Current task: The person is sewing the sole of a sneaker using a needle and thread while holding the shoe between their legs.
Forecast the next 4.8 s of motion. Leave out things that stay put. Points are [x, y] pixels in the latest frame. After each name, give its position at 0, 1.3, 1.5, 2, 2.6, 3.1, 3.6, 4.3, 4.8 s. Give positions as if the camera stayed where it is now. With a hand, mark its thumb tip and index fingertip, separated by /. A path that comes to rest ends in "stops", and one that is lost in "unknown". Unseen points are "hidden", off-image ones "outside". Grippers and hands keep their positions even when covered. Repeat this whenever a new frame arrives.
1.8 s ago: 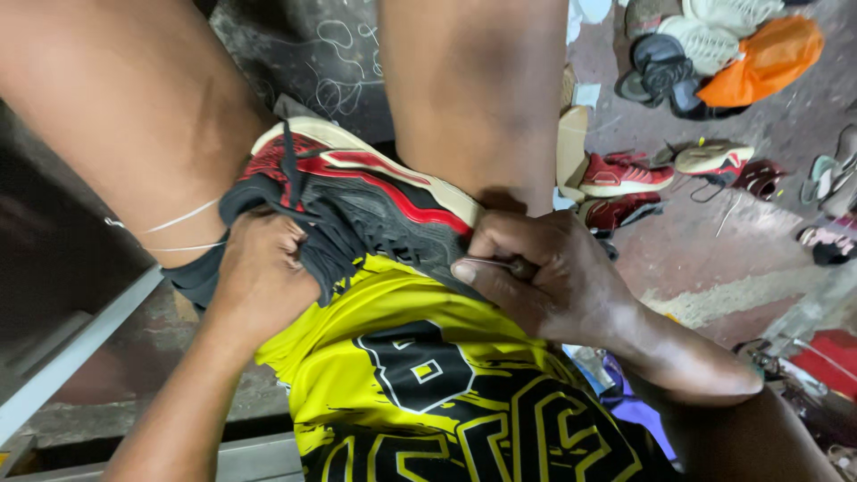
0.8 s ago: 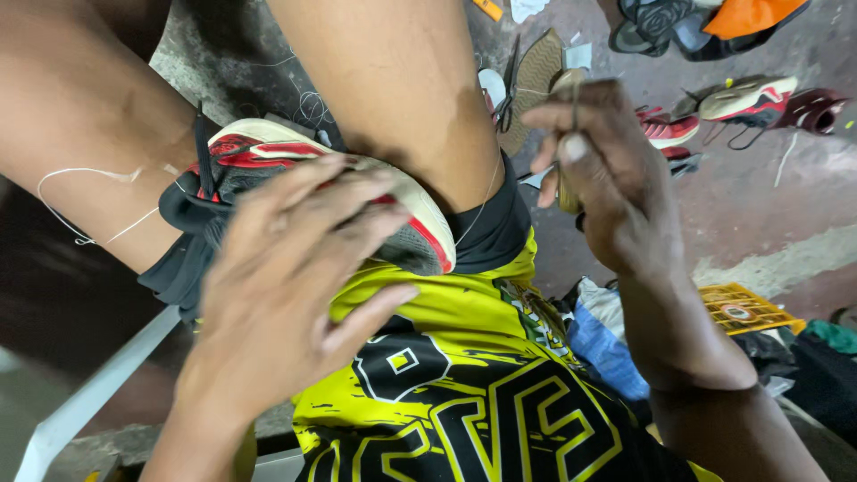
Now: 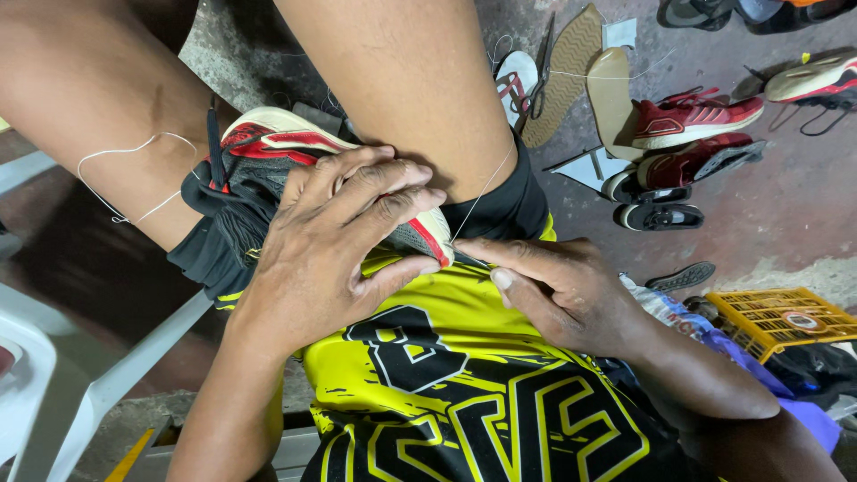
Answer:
black and red sneaker with cream sole: [308, 187] [298, 173] [292, 175] [287, 175] [302, 181] [284, 201] [291, 194] [286, 208] [294, 206]
wooden-handled stitching awl: [516, 264] [495, 235] hidden hidden hidden [455, 252] [527, 249] stops
white sewing thread: [100, 158] [100, 158] [100, 158] [100, 158] [100, 158] [54, 173] [49, 180] [165, 256] [102, 252]
left hand: [427, 273]/[435, 193] [441, 254]/[435, 184] [441, 252]/[432, 186] [438, 249]/[429, 185] [438, 248]/[432, 183] [220, 237]/[183, 203] [206, 245]/[139, 209] [143, 253]/[119, 254] [247, 279]/[246, 243]
right hand: [498, 275]/[468, 242] [527, 279]/[470, 219] [527, 266]/[470, 219] [527, 265]/[462, 219] [494, 239]/[472, 216] [456, 268]/[449, 231] [275, 277]/[202, 244] [306, 274]/[303, 257] [310, 287]/[308, 276]

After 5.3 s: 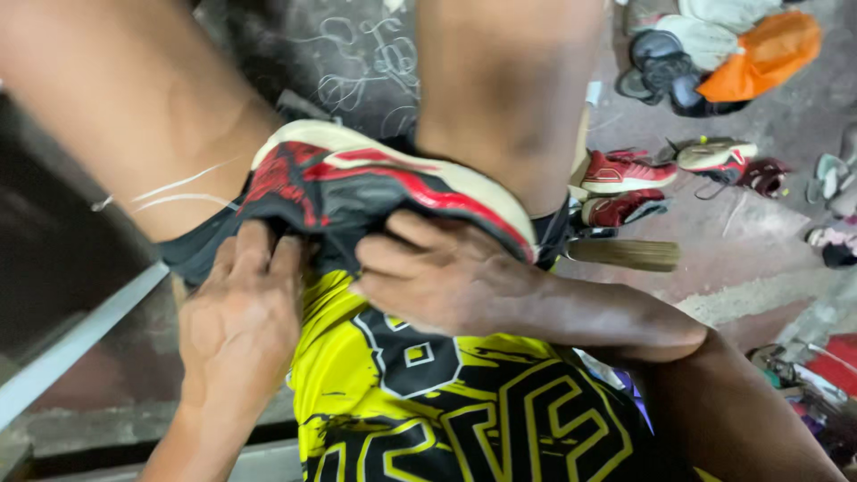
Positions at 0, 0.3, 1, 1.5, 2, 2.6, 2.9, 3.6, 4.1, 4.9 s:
black and red sneaker with cream sole: [382, 191] [389, 193] [377, 187] [385, 188] [374, 222] [373, 222] [365, 217] [354, 205] [351, 200] [359, 199]
wooden-handled stitching awl: [619, 252] [619, 252] [619, 252] [619, 252] [619, 252] [584, 258] hidden hidden hidden hidden
white sewing thread: [181, 197] [180, 196] [160, 205] [170, 205] [138, 203] [162, 200] [157, 205] [148, 189] [148, 184] [164, 177]
left hand: [294, 266]/[295, 236] [299, 256]/[286, 243] [288, 238]/[267, 241] [318, 224]/[318, 235] [369, 266]/[366, 249] [367, 255]/[383, 221] [364, 245]/[383, 209] [347, 245]/[366, 204] [346, 236]/[365, 196] [347, 229]/[363, 193]
right hand: [390, 301]/[378, 283] [383, 299]/[386, 283] [367, 245]/[374, 209] [397, 249]/[380, 220] [350, 346]/[336, 328] [568, 293]/[565, 240] [581, 252]/[575, 221] [537, 248]/[548, 234] [528, 244]/[541, 221] [554, 241]/[555, 222]

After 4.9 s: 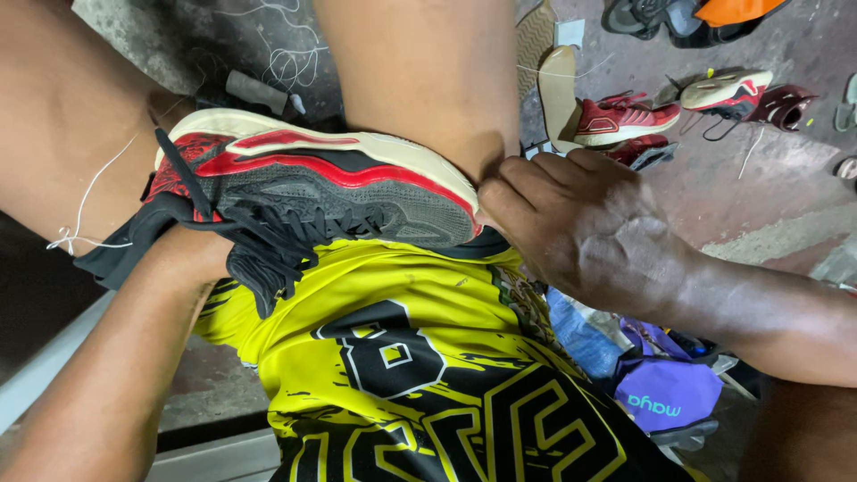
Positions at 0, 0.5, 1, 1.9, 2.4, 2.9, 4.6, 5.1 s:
black and red sneaker with cream sole: [308, 190] [300, 189] [295, 201] [292, 190] [298, 195] [307, 202] [292, 162] [272, 185]
wooden-handled stitching awl: hidden [631, 197] [512, 190] [522, 225] [515, 222] [534, 215] hidden hidden
white sewing thread: [83, 201] [79, 206] [93, 209] [459, 223] [171, 261] [83, 226] [96, 232] [96, 232]
left hand: [299, 225]/[313, 183] [286, 232]/[300, 193] [271, 254]/[287, 221] [255, 243]/[261, 212] [125, 284]/[108, 283] [151, 273]/[79, 228] [456, 256]/[447, 170] [439, 276]/[422, 184]
right hand: [501, 221]/[499, 199] [503, 220]/[501, 198] [496, 223]/[556, 202] [472, 297]/[468, 188] [455, 262]/[452, 187] [472, 266]/[455, 181] unknown

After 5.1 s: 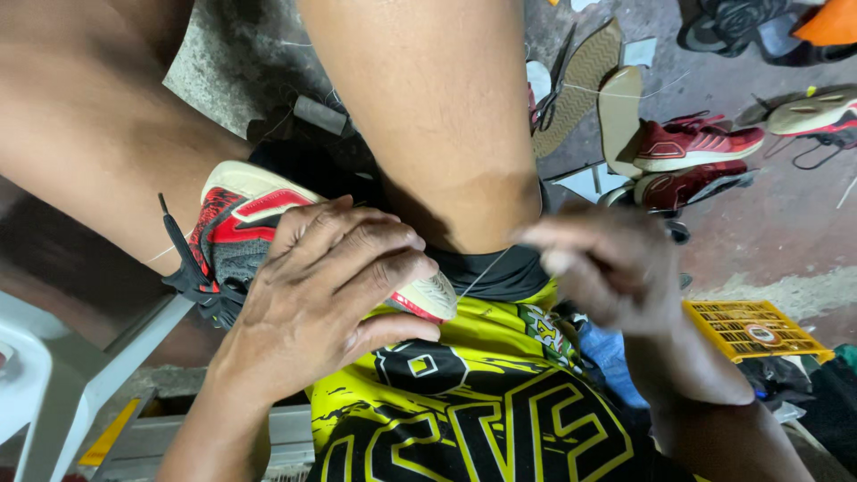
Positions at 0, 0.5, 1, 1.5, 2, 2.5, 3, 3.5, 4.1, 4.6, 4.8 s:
black and red sneaker with cream sole: [301, 248] [299, 261] [307, 242] [300, 234] [300, 239] [311, 252] [308, 237] [323, 236] [311, 248] [302, 250] [296, 252]
left hand: [434, 340]/[424, 262] [425, 347]/[415, 268] [437, 316]/[428, 244] [447, 299]/[436, 228] [441, 311]/[435, 239] [153, 292]/[169, 291] [260, 317]/[290, 280] [311, 311]/[341, 249] [321, 312]/[360, 242] [307, 313]/[341, 227] [301, 311]/[334, 219]
right hand: [559, 258]/[533, 236] [495, 328]/[463, 305] [522, 320]/[471, 286] [487, 319]/[464, 274] [500, 312]/[470, 288] [513, 300]/[493, 282] [496, 284]/[484, 268] [517, 311]/[485, 297] [491, 297]/[473, 280] [489, 288]/[470, 280] [497, 303]/[464, 266]

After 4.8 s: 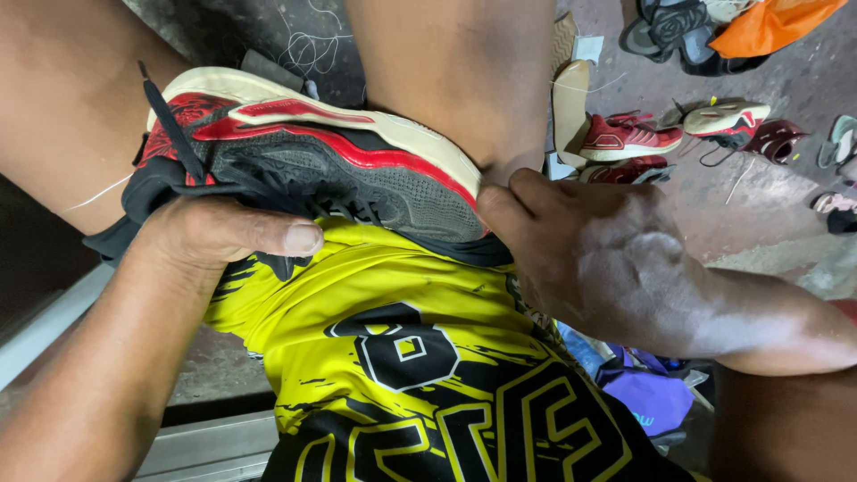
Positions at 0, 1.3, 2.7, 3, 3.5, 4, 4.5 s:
black and red sneaker with cream sole: [311, 161] [330, 148] [345, 148] [337, 167] [335, 171] [337, 171] [336, 162]
white sewing thread: [98, 195] [232, 216] [125, 163] [122, 167] [128, 147] [122, 154] [129, 142]
left hand: [310, 239]/[349, 136] [121, 235]/[132, 238] [188, 258]/[196, 248] [289, 263]/[278, 257] [334, 237]/[357, 180] [323, 220]/[343, 172] [318, 234]/[335, 190]
right hand: [532, 240]/[501, 195] [353, 225]/[351, 225] [368, 281]/[347, 263] [334, 302]/[294, 273] [469, 274]/[459, 207] [551, 198]/[612, 177] [535, 191]/[523, 181]

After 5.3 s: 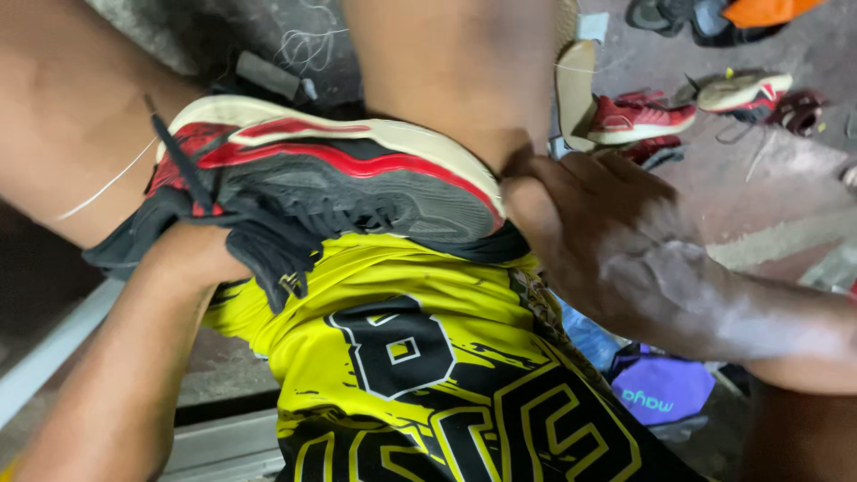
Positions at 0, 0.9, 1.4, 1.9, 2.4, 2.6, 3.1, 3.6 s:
black and red sneaker with cream sole: [324, 181] [309, 178] [306, 188] [302, 194] [323, 162] stops
wooden-handled stitching awl: hidden hidden [562, 174] [616, 178] [634, 197] [573, 248] [622, 195] [582, 150]
white sewing thread: [107, 187] [95, 179] [115, 181] [531, 192] [560, 182] [559, 186] [537, 223] [538, 212]
left hand: [294, 246]/[303, 213] [272, 244]/[280, 220] [265, 243]/[274, 223] [225, 274]/[231, 252] [561, 209]/[550, 156] [550, 166]/[549, 151] [546, 248]/[588, 129] [562, 272]/[564, 79]
right hand: [531, 207]/[521, 196] [548, 211]/[543, 181] [542, 201]/[625, 177] [577, 191]/[657, 177] [566, 215]/[645, 192] [562, 289]/[587, 216] [575, 227]/[590, 217] [570, 133]/[572, 125]

